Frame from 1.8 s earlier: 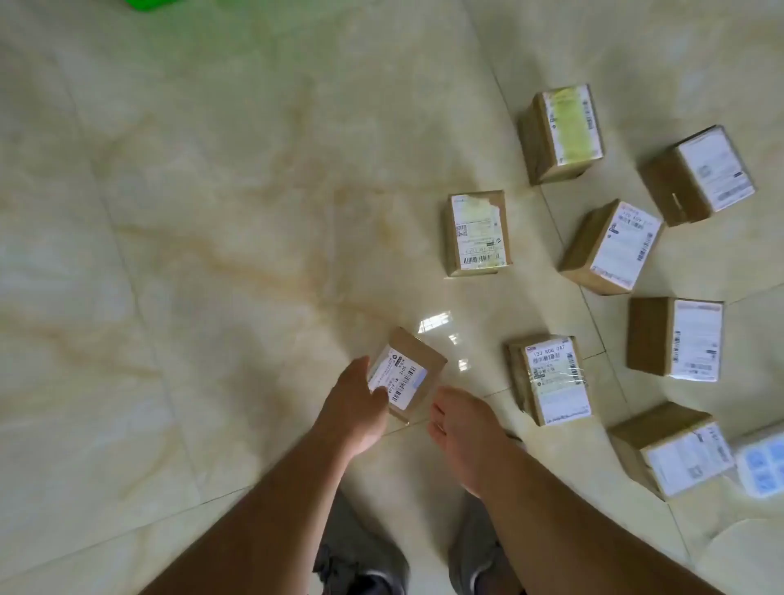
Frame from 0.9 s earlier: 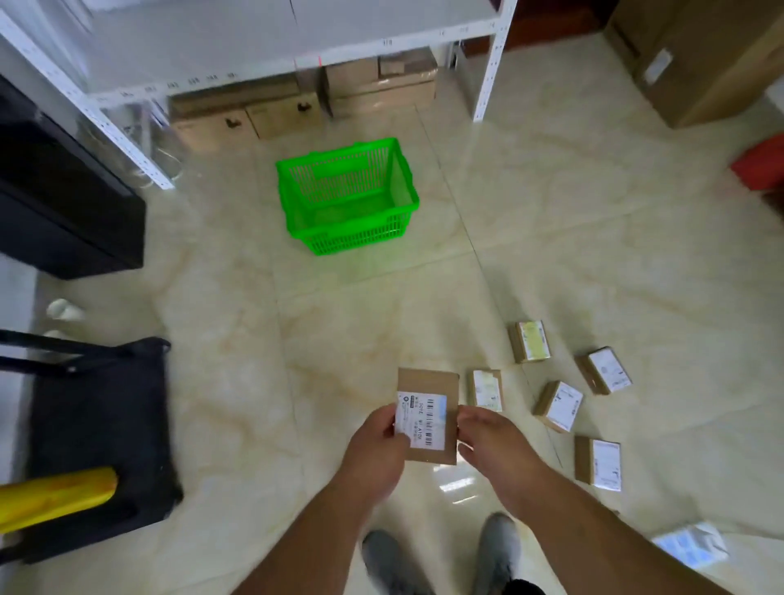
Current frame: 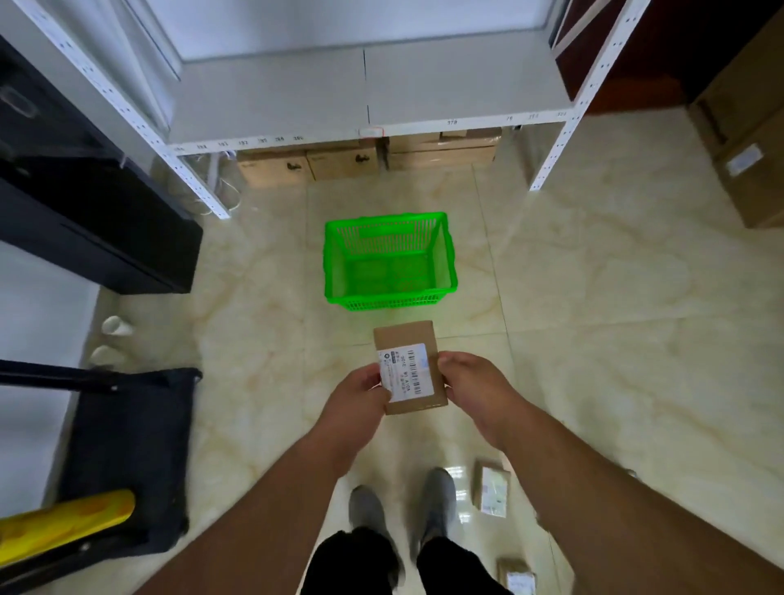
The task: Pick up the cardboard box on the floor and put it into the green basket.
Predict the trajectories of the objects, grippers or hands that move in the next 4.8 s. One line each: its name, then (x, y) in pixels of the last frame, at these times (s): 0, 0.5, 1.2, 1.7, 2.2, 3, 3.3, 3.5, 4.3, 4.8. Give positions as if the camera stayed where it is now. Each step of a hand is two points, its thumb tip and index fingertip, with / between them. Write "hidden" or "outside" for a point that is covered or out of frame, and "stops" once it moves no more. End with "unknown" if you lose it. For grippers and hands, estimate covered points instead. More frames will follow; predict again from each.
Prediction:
brown cardboard box with small white label: (409, 367) (382, 265) (375, 214) (368, 260) (358, 266) (365, 265) stops
left hand: (386, 399)/(412, 366) (355, 274)/(373, 255) (364, 212)/(367, 197) (368, 260)/(370, 255) (367, 269)/(365, 261) (381, 260)/(378, 261) (402, 237)/(399, 239) (425, 252)/(421, 252) (503, 479)/(496, 465) (510, 490)/(523, 488)
right hand: (442, 363)/(422, 365) (401, 247)/(384, 254) (383, 191)/(370, 198) (372, 243)/(371, 245) (364, 255)/(360, 255) (415, 258)/(409, 259) (453, 261)/(453, 262) (487, 292)/(484, 288) (566, 542)/(555, 539) (485, 510)/(481, 504)

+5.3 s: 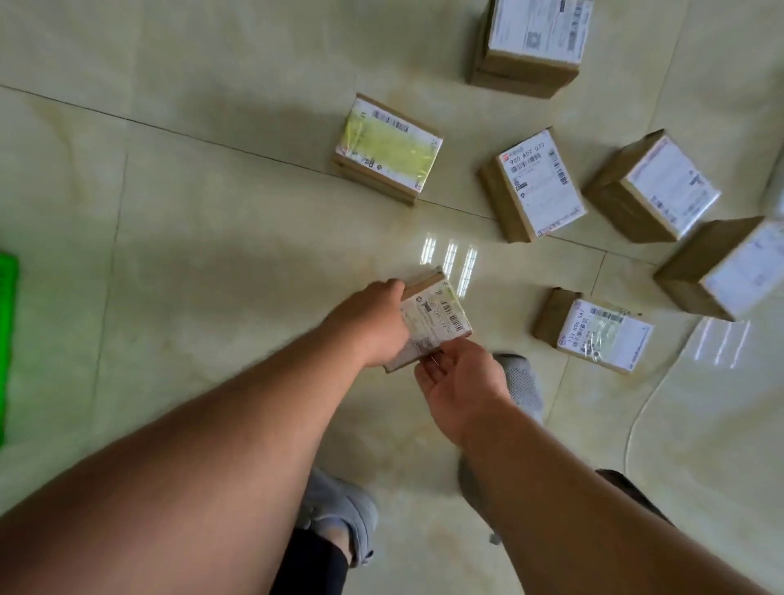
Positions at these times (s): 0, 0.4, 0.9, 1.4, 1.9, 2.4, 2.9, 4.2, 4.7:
cardboard box with pale taped label: (428, 321) (271, 333) hidden hidden hidden outside outside outside outside
left hand: (395, 319)/(402, 295) (69, 482)/(165, 375) unknown
right hand: (436, 348)/(426, 334) (262, 467)/(41, 408) unknown

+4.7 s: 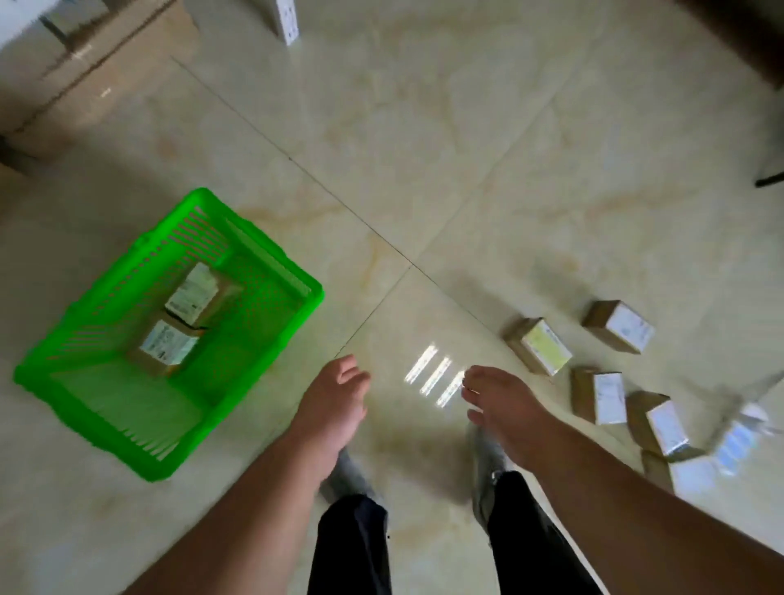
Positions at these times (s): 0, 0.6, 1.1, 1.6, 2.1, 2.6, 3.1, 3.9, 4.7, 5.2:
cardboard box with yellow tape: (540, 346) (540, 346) (540, 346) (554, 355) (534, 347) (522, 321) (412, 333) (167, 339) (181, 357) (190, 368)
left hand: (365, 377)/(362, 356) (588, 414)/(566, 392) (591, 373)/(579, 350) (563, 336)/(572, 327) (538, 338)/(536, 332) (515, 327)/(533, 318) (394, 377)/(420, 343) (129, 406)/(121, 356) (151, 376)/(162, 356) unknown
right hand: (467, 381)/(460, 374) (641, 419)/(638, 414) (620, 418)/(628, 412) (549, 375)/(540, 370) (548, 370)/(550, 359) (562, 347)/(551, 322) (467, 356)/(430, 344) (202, 360)/(130, 343) (151, 393)/(147, 391) unknown

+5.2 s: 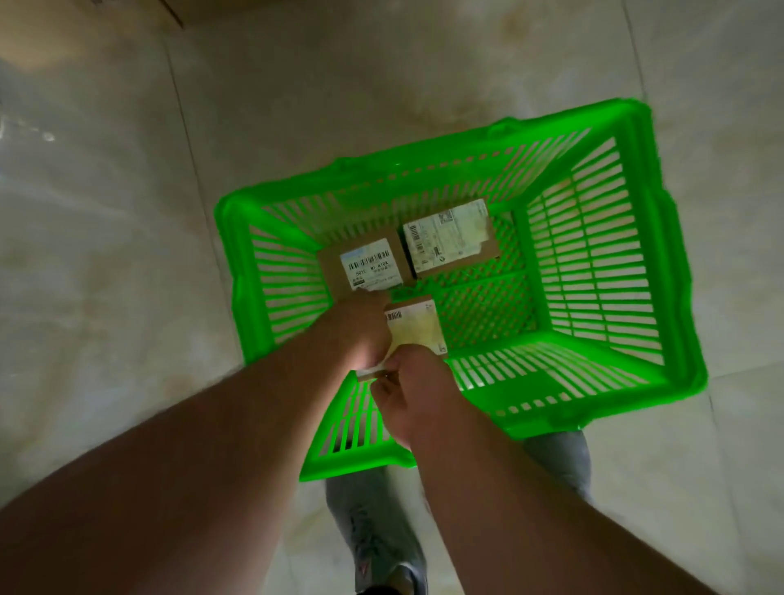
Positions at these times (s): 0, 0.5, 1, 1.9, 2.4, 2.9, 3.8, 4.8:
cardboard box with yellow tape: (415, 348) (388, 348) (381, 357) stops

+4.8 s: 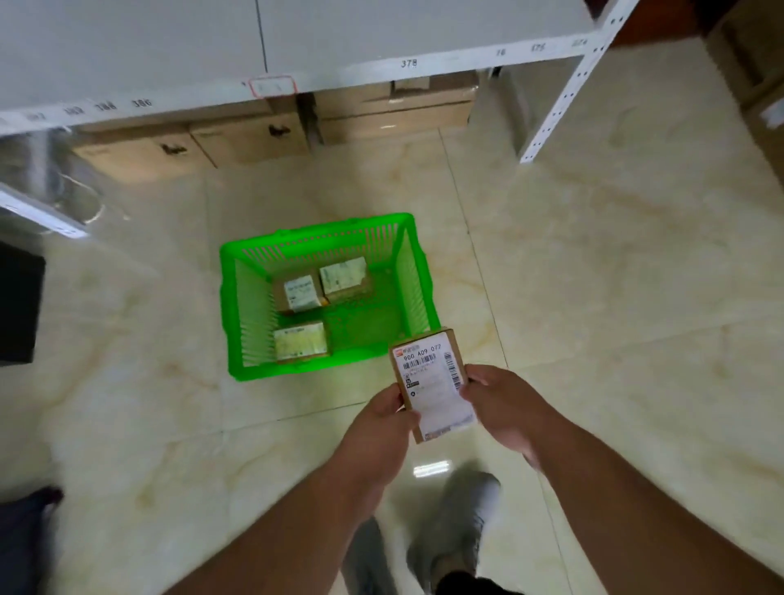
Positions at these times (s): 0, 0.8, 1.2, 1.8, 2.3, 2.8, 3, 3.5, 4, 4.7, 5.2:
cardboard box with red-logo white label: (434, 384) (360, 304) (350, 326) (350, 333) stops
left hand: (415, 426)/(435, 385) (357, 310)/(363, 299) (349, 333)/(350, 320) (344, 331)/(348, 322) (354, 304)/(357, 312) (432, 366)/(424, 354) (486, 440)/(472, 415) outside outside outside outside
right hand: (467, 382)/(443, 369) (368, 283)/(365, 288) (349, 308)/(350, 310) (344, 315)/(343, 311) (394, 298)/(389, 299) (453, 376)/(450, 373) (502, 472)/(493, 469) outside outside outside outside

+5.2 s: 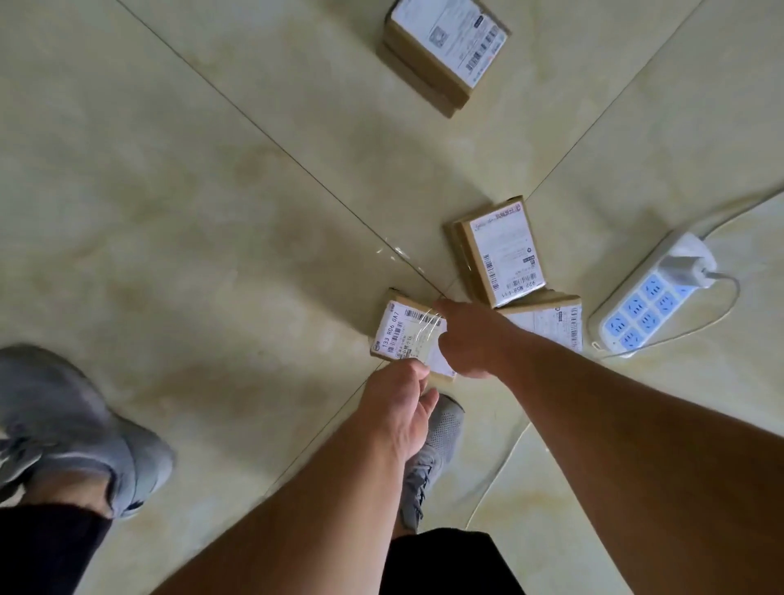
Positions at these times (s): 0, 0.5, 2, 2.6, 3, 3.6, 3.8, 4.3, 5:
cardboard box with clear-taped white label: (415, 336) (251, 284) hidden outside outside outside outside outside outside
left hand: (429, 378)/(430, 355) (121, 367)/(121, 275) unknown
right hand: (454, 338)/(440, 310) (237, 278)/(206, 271) unknown

